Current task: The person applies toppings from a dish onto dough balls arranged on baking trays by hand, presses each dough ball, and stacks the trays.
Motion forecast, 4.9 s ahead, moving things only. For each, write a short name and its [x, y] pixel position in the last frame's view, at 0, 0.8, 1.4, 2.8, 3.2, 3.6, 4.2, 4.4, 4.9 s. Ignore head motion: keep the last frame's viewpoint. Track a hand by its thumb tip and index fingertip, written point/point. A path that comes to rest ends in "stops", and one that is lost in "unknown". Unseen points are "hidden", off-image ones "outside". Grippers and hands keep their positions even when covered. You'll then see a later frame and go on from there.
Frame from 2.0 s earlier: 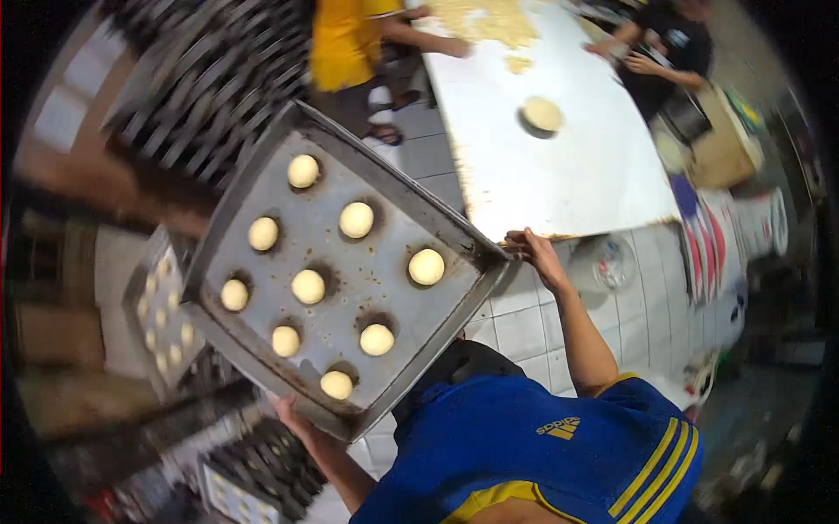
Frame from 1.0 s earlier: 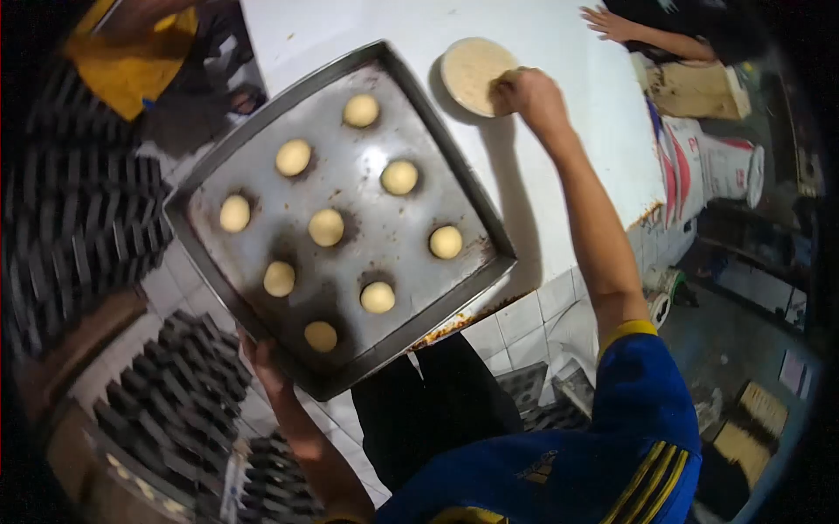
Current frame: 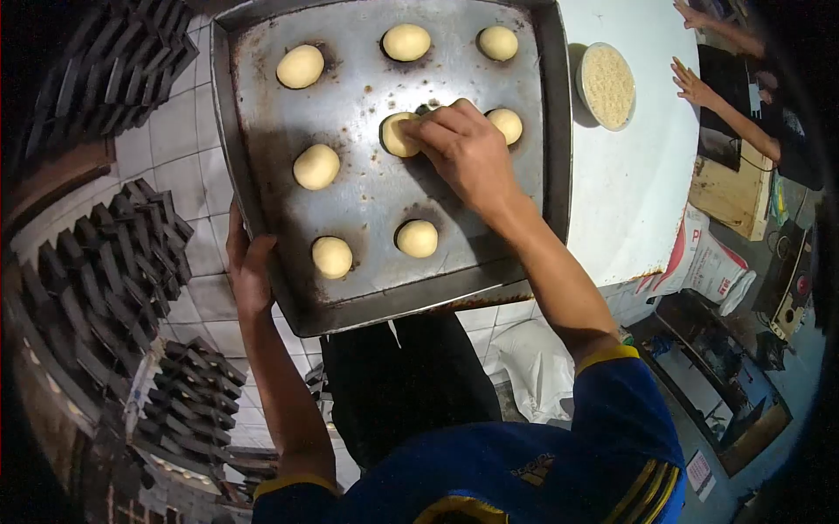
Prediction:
square metal baking tray with nine dough balls: [400, 147] [398, 149] [397, 149] [391, 151] stops
right hand: [421, 145]/[411, 128] [606, 90]/[612, 87] [426, 45]/[428, 37] [454, 104]/[450, 94] [316, 198]/[298, 176] [455, 106]/[468, 69] [603, 75]/[609, 72] [604, 77]/[608, 71] [296, 71]/[293, 56]

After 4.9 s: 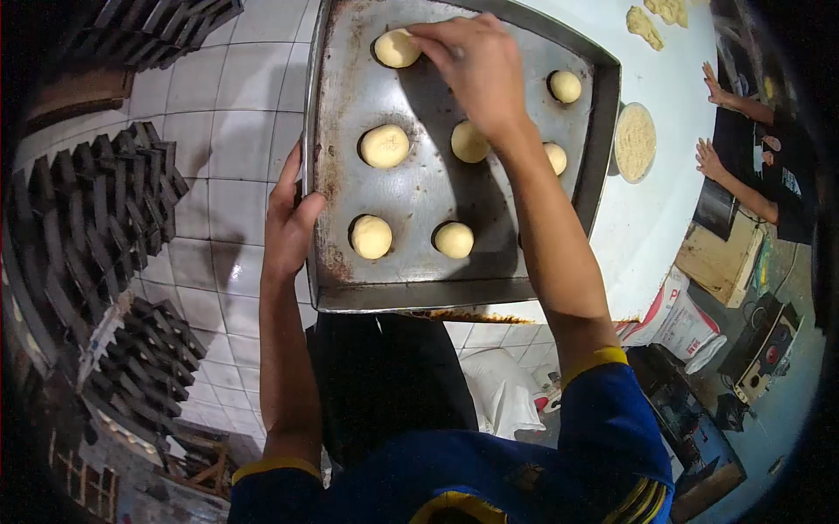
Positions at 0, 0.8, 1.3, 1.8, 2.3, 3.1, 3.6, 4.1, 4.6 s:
right hand: [418, 45]/[419, 31] [436, 65]/[449, 20] [635, 124]/[641, 123] [596, 167]/[596, 157] [543, 188]/[564, 157] [639, 145]/[642, 143] [609, 106]/[609, 101] [561, 108]/[578, 85] [632, 124]/[642, 113]

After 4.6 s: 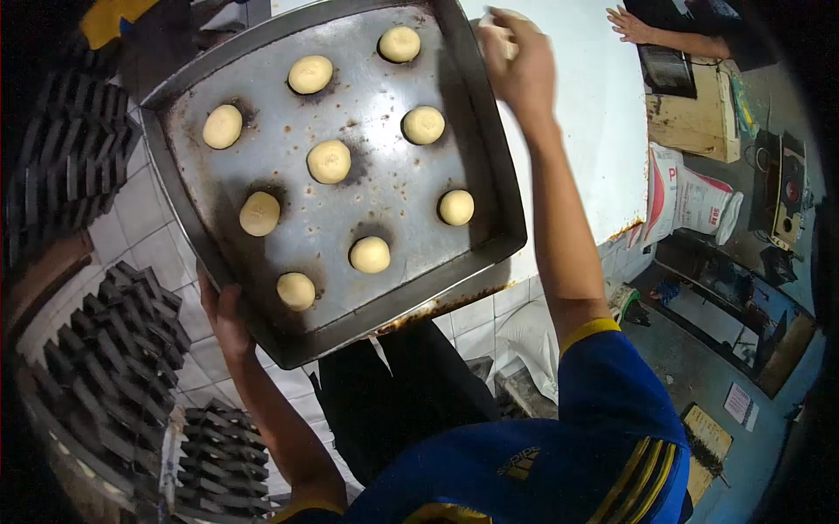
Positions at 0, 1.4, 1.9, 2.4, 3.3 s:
square metal baking tray with nine dough balls: [336, 169] [315, 196] [312, 199] [316, 193] [330, 182]
right hand: [481, 36]/[488, 18] [320, 295]/[306, 283] [325, 327]/[283, 304] [394, 140]/[382, 107] [505, 53]/[512, 43]

